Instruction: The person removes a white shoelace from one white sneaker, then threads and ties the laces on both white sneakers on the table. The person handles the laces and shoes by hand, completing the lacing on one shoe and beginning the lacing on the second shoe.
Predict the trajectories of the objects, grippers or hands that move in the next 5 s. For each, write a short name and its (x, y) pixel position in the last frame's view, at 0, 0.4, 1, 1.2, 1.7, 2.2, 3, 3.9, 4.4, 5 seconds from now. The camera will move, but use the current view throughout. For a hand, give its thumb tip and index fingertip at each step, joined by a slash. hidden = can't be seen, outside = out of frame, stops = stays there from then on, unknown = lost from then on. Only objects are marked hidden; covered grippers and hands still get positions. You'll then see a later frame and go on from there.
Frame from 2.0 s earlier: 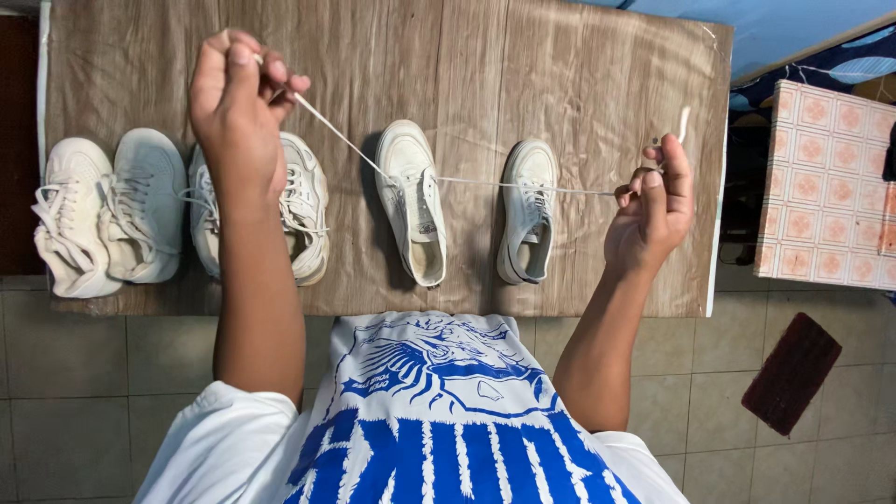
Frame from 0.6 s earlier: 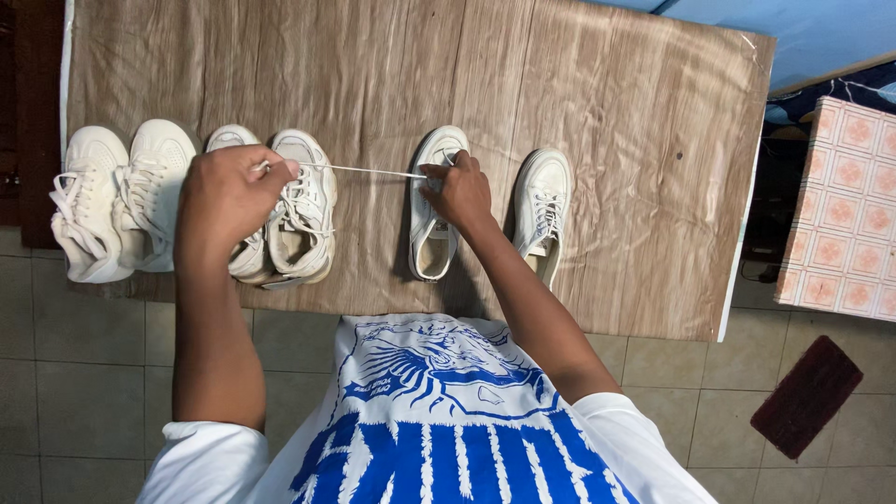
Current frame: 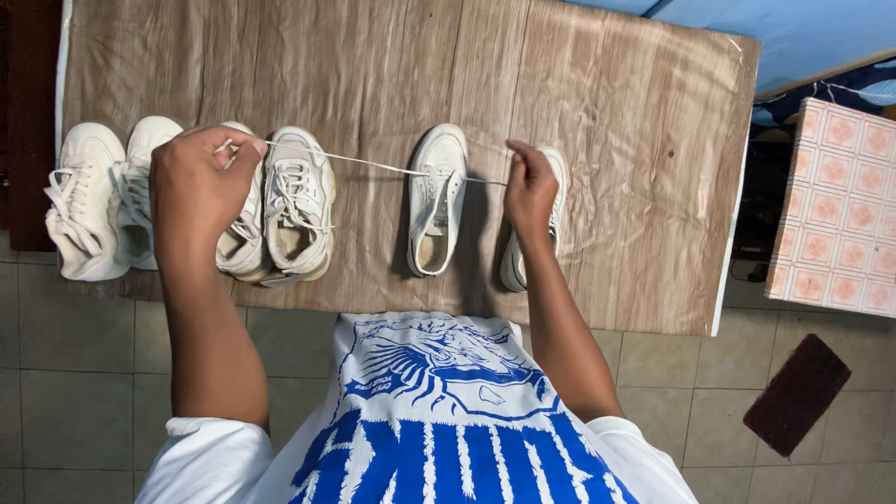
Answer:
white low-top canvas sneaker: (437, 200) (451, 206) (459, 221) (460, 224) (456, 227) (449, 227) (447, 220) (445, 203) stops
white shoelace: (434, 174) (452, 181) (468, 205) (477, 210) (479, 211) (476, 206) (472, 195) (453, 175) (450, 182) (455, 184)
left hand: (259, 143)/(252, 140) (258, 105)/(253, 65) (458, 75)/(460, 29) (497, 68)/(502, 55) (539, 67)/(541, 54) (538, 70)/(546, 57) (543, 100)/(547, 92) (262, 77)/(242, 62) (414, 178)/(414, 172) (439, 188)/(437, 184)
right hand: (520, 160)/(512, 146) (571, 137)/(594, 97) (555, 141)/(555, 104) (569, 141)/(597, 102) (582, 112)/(575, 106) (560, 102)/(558, 92) (534, 105)/(523, 102) (658, 163)/(648, 158) (504, 186)/(501, 182) (483, 198)/(479, 190)

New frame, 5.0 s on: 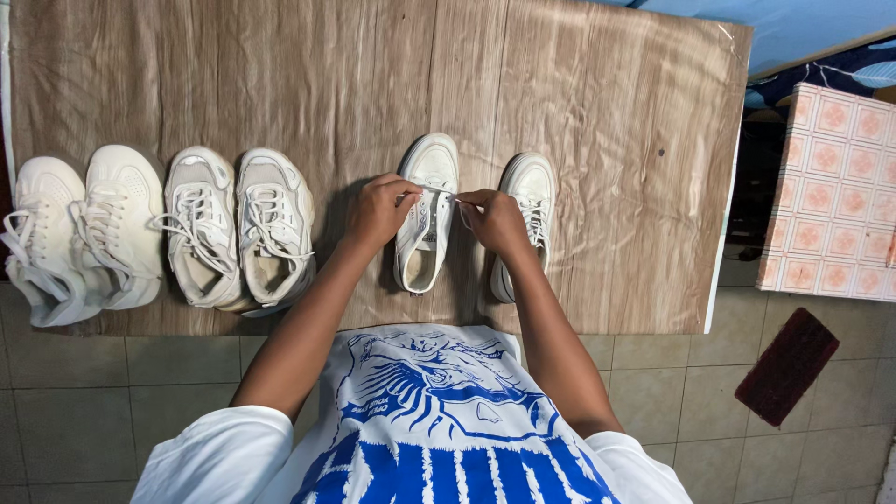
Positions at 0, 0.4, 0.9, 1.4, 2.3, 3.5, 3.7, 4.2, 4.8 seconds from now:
left hand: (418, 196)/(416, 192) (420, 195)/(416, 193) (430, 199)/(418, 190) (431, 201)/(415, 187) (407, 196)/(421, 186) (344, 192)/(343, 191) (400, 212)/(388, 199) (413, 204)/(413, 203) (425, 231)/(415, 233)
right hand: (464, 206)/(459, 196) (461, 205)/(464, 198) (449, 195)/(451, 191) (439, 207)/(450, 194) (467, 215)/(459, 193) (565, 200)/(565, 198) (500, 212)/(496, 202) (451, 213)/(462, 211) (453, 213)/(458, 212)

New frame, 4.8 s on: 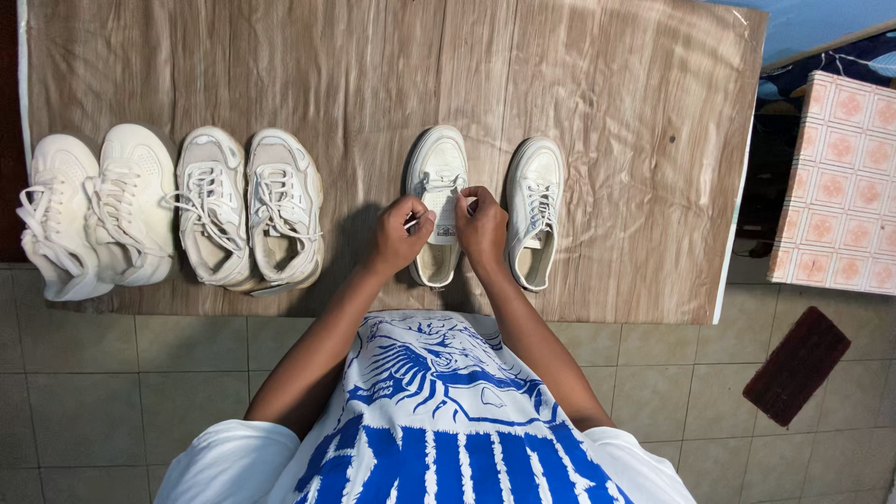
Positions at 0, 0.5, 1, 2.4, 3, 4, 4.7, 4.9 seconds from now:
white shoelace: (440, 183) (436, 188) (442, 188) (439, 188) (439, 189) (429, 196) stops
left hand: (431, 215)/(420, 216) (431, 203)/(422, 200) (434, 194)/(430, 182) (425, 201)/(417, 193) (421, 204)/(418, 190) (433, 215)/(416, 217) (430, 211)/(422, 205) (425, 218)/(425, 201)
right hand: (459, 198)/(464, 197) (440, 221)/(452, 226) (456, 237)/(462, 243) (460, 195)/(468, 197) (460, 210)/(466, 208) (437, 279)/(439, 279) (444, 255)/(449, 271) (460, 201)/(457, 220)

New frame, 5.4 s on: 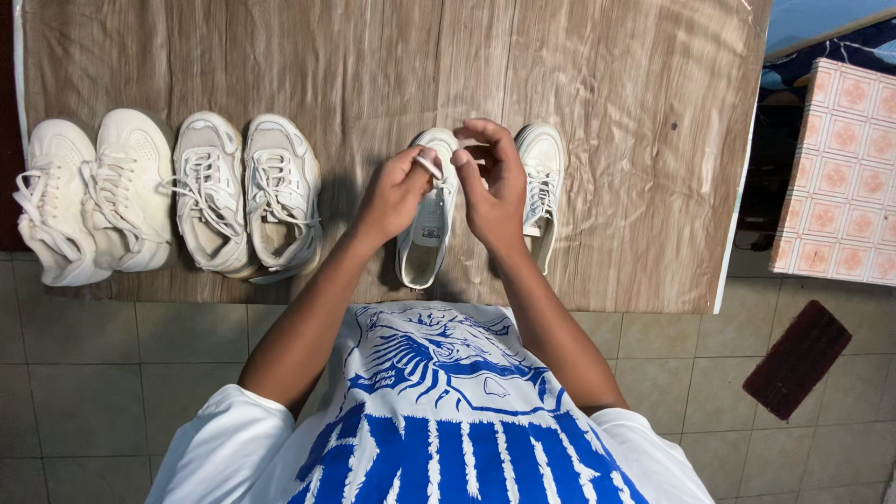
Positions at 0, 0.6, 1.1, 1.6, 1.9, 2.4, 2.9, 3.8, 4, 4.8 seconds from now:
white low-top canvas sneaker: (428, 210) (412, 189) (433, 184) (434, 184) (434, 184) (435, 182) (439, 200) (426, 217) stops
white shoelace: (435, 174) (434, 167) (427, 158) (434, 163) (435, 163) (439, 166) (438, 188) (428, 199) stops
left hand: (432, 157)/(443, 171) (437, 145)/(445, 177) (380, 123)/(396, 145) (331, 115)/(356, 135) (309, 112)/(329, 146) (439, 209)/(409, 173) (430, 225)/(415, 209) (309, 175)/(325, 171) (286, 147)/(291, 139) (412, 210)/(408, 203)
right hand: (460, 157)/(469, 133) (432, 184)/(432, 168) (468, 163)/(464, 170) (555, 126)/(545, 128) (587, 127)/(577, 127) (453, 194)/(471, 193) (469, 215)/(475, 217) (556, 133)/(539, 138) (575, 132)/(560, 128) (464, 216)/(467, 211)

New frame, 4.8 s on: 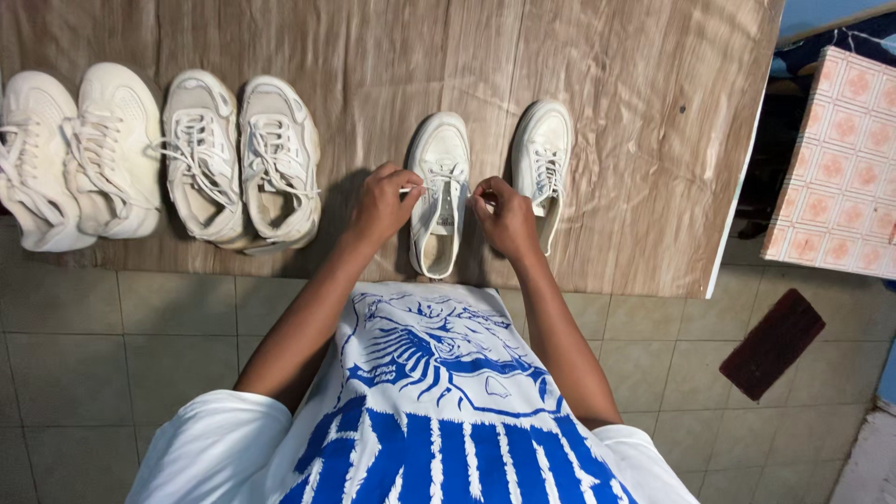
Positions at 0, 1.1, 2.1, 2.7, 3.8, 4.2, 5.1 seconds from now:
left hand: (420, 186)/(416, 179) (431, 186)/(429, 181) (430, 184)/(427, 180) (444, 198)/(433, 183) (435, 196)/(435, 191) (403, 183)/(400, 178) (431, 209)/(414, 217)
right hand: (475, 195)/(478, 190) (462, 190)/(466, 184) (465, 205)/(464, 181) (454, 201)/(452, 187) (460, 197)/(457, 185) (514, 160)/(510, 158) (451, 218)/(454, 213)

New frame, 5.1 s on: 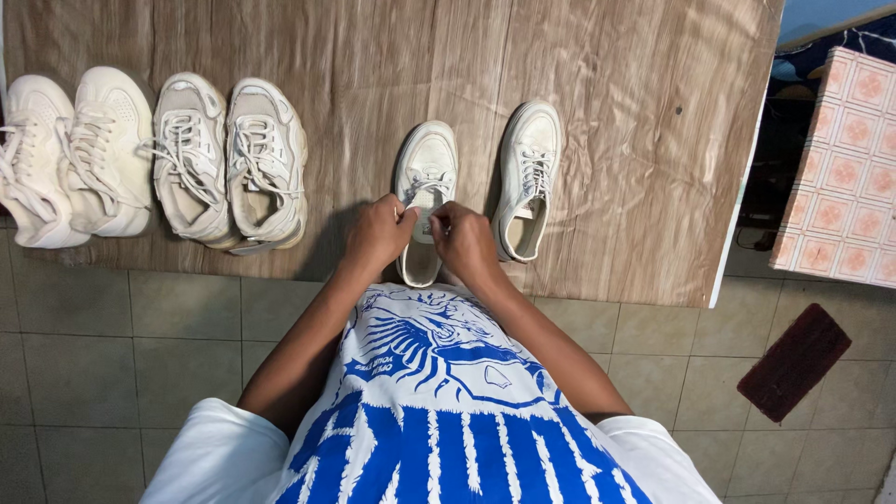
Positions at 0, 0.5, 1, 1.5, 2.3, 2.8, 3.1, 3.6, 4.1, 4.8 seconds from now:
left hand: (417, 212)/(401, 220) (417, 214)/(399, 222) (422, 231)/(411, 228) (432, 269)/(417, 270) (431, 193)/(427, 186) (424, 188)/(421, 187) (425, 183)/(419, 181) (421, 194)/(419, 188) (413, 191)/(409, 189) (420, 197)/(411, 193)
right hand: (434, 219)/(438, 215) (420, 258)/(422, 246) (425, 245)/(425, 236) (432, 234)/(423, 231) (427, 257)/(433, 258) (428, 260)/(436, 261) (432, 255)/(442, 259) (431, 254)/(440, 255) (434, 254)/(446, 257) (413, 268)/(417, 276)

